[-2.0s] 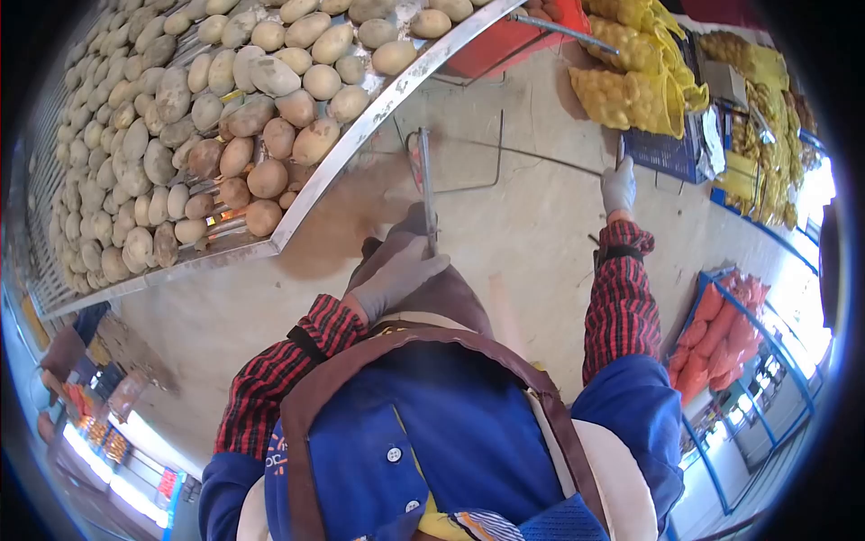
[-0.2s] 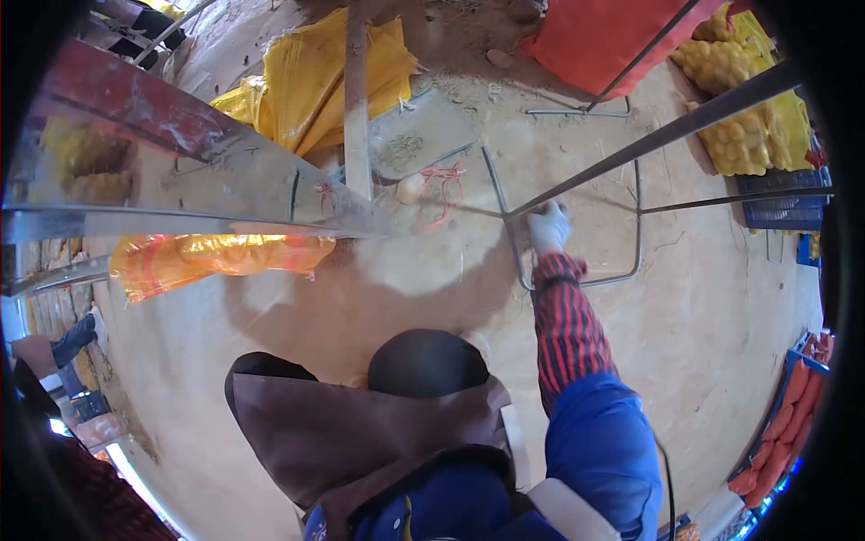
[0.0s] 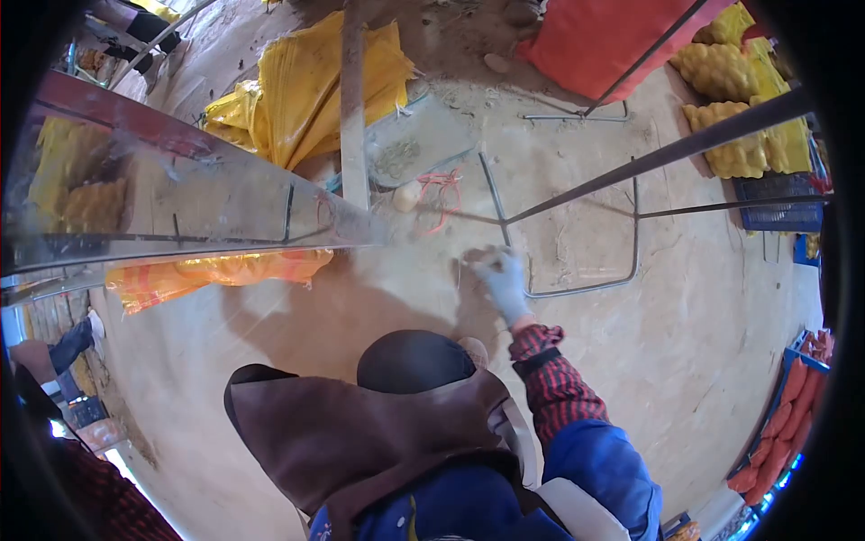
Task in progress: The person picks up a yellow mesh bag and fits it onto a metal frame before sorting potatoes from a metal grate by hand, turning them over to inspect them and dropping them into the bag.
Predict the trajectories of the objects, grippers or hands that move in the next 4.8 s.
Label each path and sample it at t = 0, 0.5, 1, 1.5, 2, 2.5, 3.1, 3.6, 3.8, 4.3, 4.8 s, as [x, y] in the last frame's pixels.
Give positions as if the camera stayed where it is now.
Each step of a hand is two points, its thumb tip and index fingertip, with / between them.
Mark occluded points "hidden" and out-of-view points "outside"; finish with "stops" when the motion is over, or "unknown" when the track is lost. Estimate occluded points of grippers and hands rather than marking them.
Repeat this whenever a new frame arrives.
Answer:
round pale potato: [406, 197] [439, 219] [493, 256] hidden hidden hidden hidden hidden hidden hidden hidden

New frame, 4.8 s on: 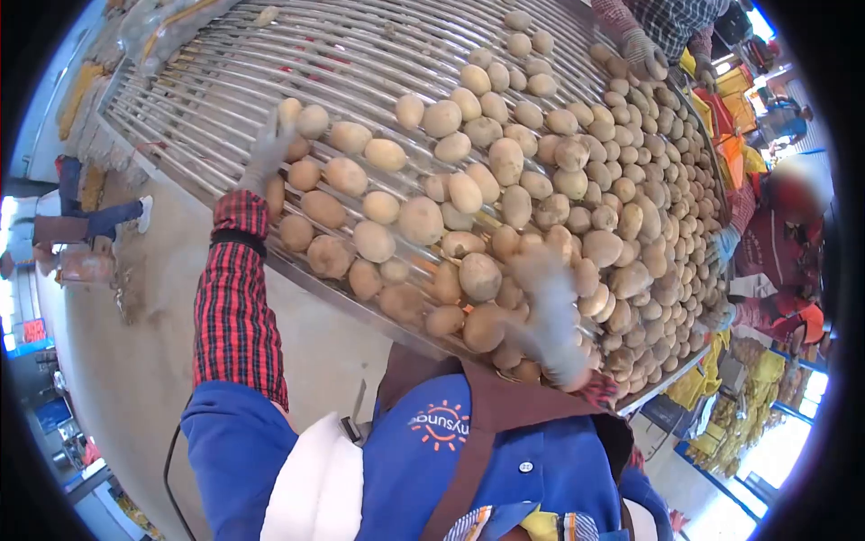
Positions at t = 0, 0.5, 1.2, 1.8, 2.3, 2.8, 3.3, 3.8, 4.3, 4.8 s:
large dirt-patched potato: hidden hidden [426, 305] [530, 348] [550, 371] [598, 433] [603, 417] [622, 446] hidden hidden
brown blemished potato: hidden hidden hidden hidden hidden hidden [655, 389] [635, 352] [614, 348] [443, 450]
left hand: [291, 119]/[274, 101] [485, 215]/[486, 167] [407, 252]/[398, 218] [528, 344]/[538, 290] [544, 388]/[551, 343] [583, 436]/[592, 405] [600, 396]/[617, 390] [622, 417]/[632, 427] [483, 431]/[499, 418] [427, 471]/[444, 461]
right hand: [515, 300]/[530, 262] [546, 275]/[565, 239] [571, 338]/[605, 321] [588, 369]/[618, 349] [577, 396]/[603, 372] [618, 406]/[605, 396] [616, 411]/[640, 383] [627, 366]/[635, 344] [604, 362]/[635, 342] [452, 456]/[451, 443]

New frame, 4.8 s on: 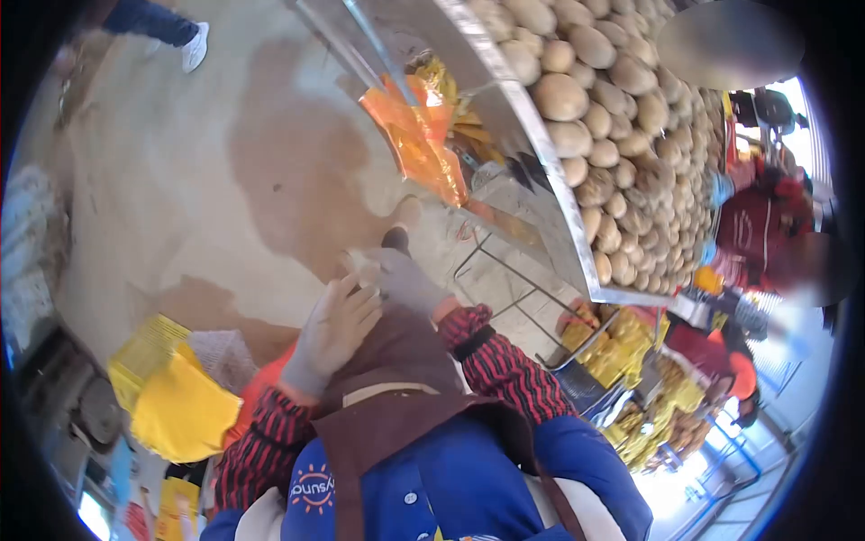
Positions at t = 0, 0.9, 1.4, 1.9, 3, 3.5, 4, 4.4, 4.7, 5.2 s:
bundle of yellow mesh bags: [435, 88] [435, 88] [456, 83] [460, 79] [444, 81] [455, 115] [468, 119] [467, 109] [460, 129] [446, 140]
left hand: [331, 280]/[363, 275] [387, 195]/[378, 170] [423, 136]/[432, 128] [424, 135]/[430, 130] [383, 100]/[400, 85] [363, 46]/[391, 43] [460, 176]/[456, 134] [440, 104]/[442, 86] [453, 75]/[469, 70] [437, 77]/[446, 78]
right hand: [373, 280]/[376, 261] [443, 127]/[442, 125] [463, 121]/[467, 109] [466, 113]/[467, 109] [509, 115]/[514, 102] [497, 149]/[503, 139] [495, 114]/[507, 106] [408, 127]/[421, 101] [439, 180]/[467, 148] [401, 184]/[404, 149]

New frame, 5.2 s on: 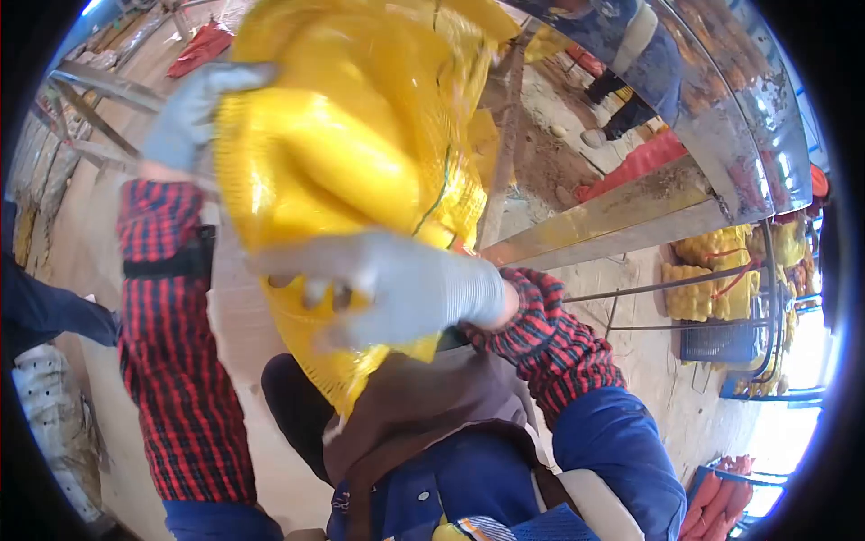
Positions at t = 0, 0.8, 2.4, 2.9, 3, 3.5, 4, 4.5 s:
bundle of yellow mesh bags: [358, 162] [308, 177] [305, 185] [330, 206] [333, 206] [312, 210] [260, 197] [215, 211]
bundle of yellow mesh bags: hidden hidden [446, 150] [467, 142] [471, 142] [448, 122] [445, 80] [464, 143]
left hand: [261, 73]/[285, 71] [160, 90]/[181, 69] [241, 122]/[237, 106] [262, 139]/[248, 126] [264, 141]/[250, 127] [260, 135]/[243, 126] [292, 138]/[276, 95] [344, 31]/[332, 1]
right hand: [327, 320]/[283, 239] [372, 181]/[374, 145] [427, 205]/[424, 169] [427, 201]/[422, 164] [430, 193]/[428, 165] [461, 85]/[464, 87] outside [422, 55]/outside

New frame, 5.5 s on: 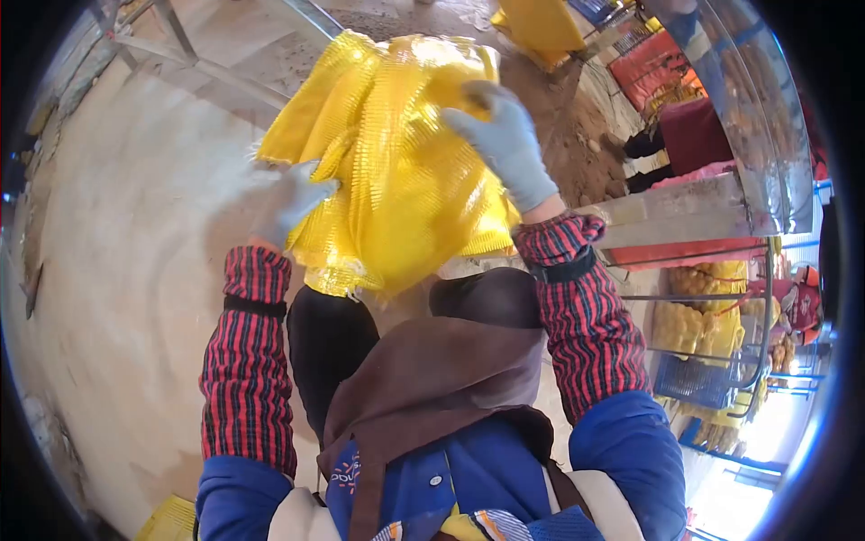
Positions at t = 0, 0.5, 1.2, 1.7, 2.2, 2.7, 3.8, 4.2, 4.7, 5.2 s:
bundle of yellow mesh bags: [419, 162] [404, 165] [383, 114] [394, 119] [394, 119] [447, 181] [568, 179] stops
yellow mesh bag with green drawstring: hidden [444, 177] [465, 178] hidden [174, 18] [99, 210] hidden hidden hidden hidden
left hand: [339, 185]/[336, 164] [344, 177]/[325, 148] [363, 157]/[355, 152] [67, 182]/[136, 132] [85, 44]/[189, 27] unknown
right hand: [436, 130]/[453, 98] [474, 113]/[477, 103] [579, 95]/[559, 76] unknown

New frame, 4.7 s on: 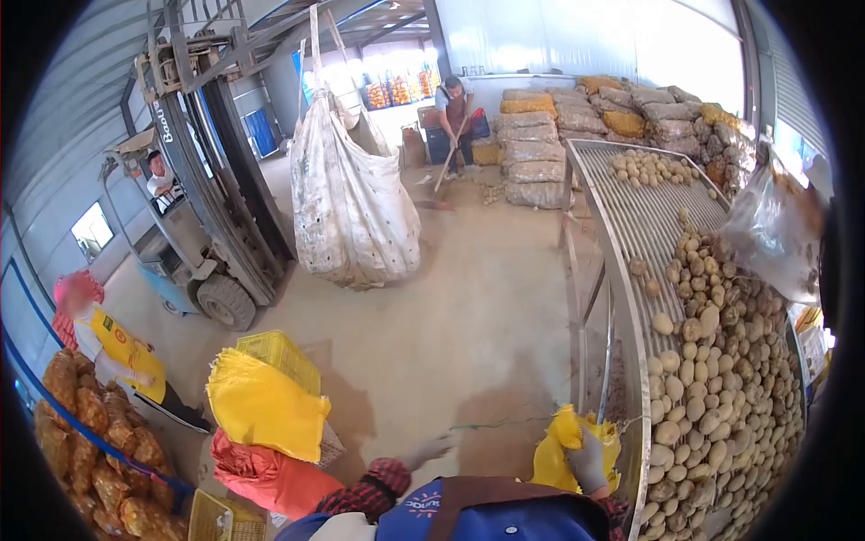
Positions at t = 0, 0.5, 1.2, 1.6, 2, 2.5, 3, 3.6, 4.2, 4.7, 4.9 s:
yellow mesh bag with green drawstring: [561, 444] [542, 463] [596, 501] [648, 500] [650, 510] [634, 523] [618, 489] [632, 468] [664, 509] [736, 500] [723, 491]
left hand: [450, 439]/[456, 437] [443, 454]/[446, 451] [606, 484]/[610, 472] [654, 427]/[668, 382] [679, 305]/[700, 249] [671, 419]/[691, 402] [665, 368]/[686, 350] [661, 275]/[678, 248] [714, 263]/[724, 223] [747, 424]/[760, 392] [723, 476]/[727, 462]
right hand: [562, 439]/[567, 423] [545, 463]/[546, 441] [589, 498]/[600, 479] [649, 503]/[661, 486] [646, 516]/[667, 500] [625, 529]/[652, 517] [608, 506]/[629, 490] [623, 478]/[640, 464] [657, 520]/[680, 504] [737, 498]/[741, 486] [723, 490]/[725, 475]

